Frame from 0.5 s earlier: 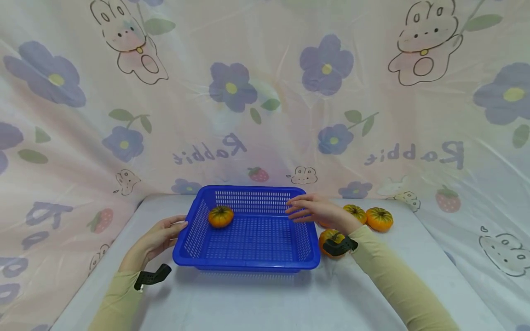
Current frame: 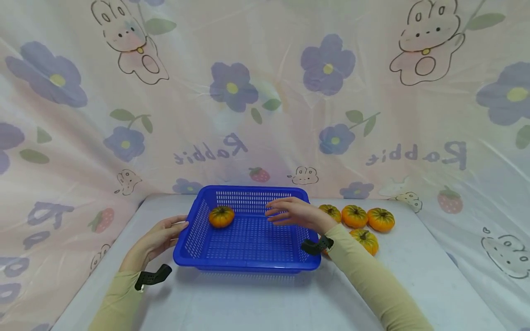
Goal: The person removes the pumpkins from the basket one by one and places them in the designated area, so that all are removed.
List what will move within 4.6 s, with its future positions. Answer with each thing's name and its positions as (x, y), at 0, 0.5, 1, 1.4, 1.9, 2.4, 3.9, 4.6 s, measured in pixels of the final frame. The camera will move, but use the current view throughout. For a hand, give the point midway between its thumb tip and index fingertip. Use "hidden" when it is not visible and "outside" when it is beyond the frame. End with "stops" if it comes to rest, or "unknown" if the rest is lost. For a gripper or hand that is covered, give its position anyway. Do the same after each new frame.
right hand: (272, 207) (254, 211) (244, 209) (238, 206) (236, 207) (234, 210) (229, 218) (227, 219)

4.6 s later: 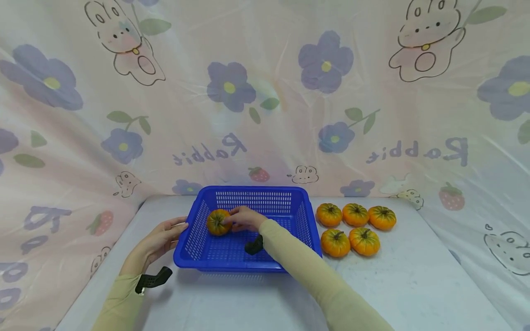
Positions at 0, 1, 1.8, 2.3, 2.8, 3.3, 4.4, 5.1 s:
small orange pumpkin: (219, 222) (221, 220) (222, 209) (232, 197) (253, 198) (278, 198) (341, 209) (371, 226)
right hand: (227, 220) (225, 215) (225, 203) (236, 190) (258, 189) (282, 189) (350, 202) (384, 219)

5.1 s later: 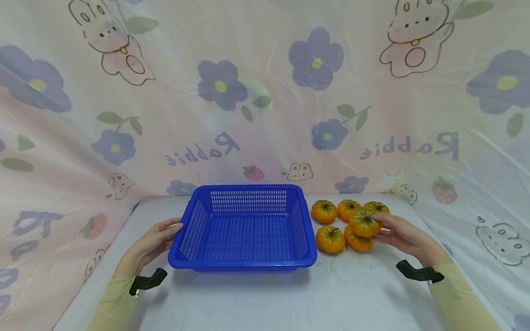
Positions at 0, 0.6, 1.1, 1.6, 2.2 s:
small orange pumpkin: (365, 222) (387, 223) (392, 227) (392, 234) (388, 236)
right hand: (379, 215) (401, 219) (407, 224) (410, 230) (403, 234)

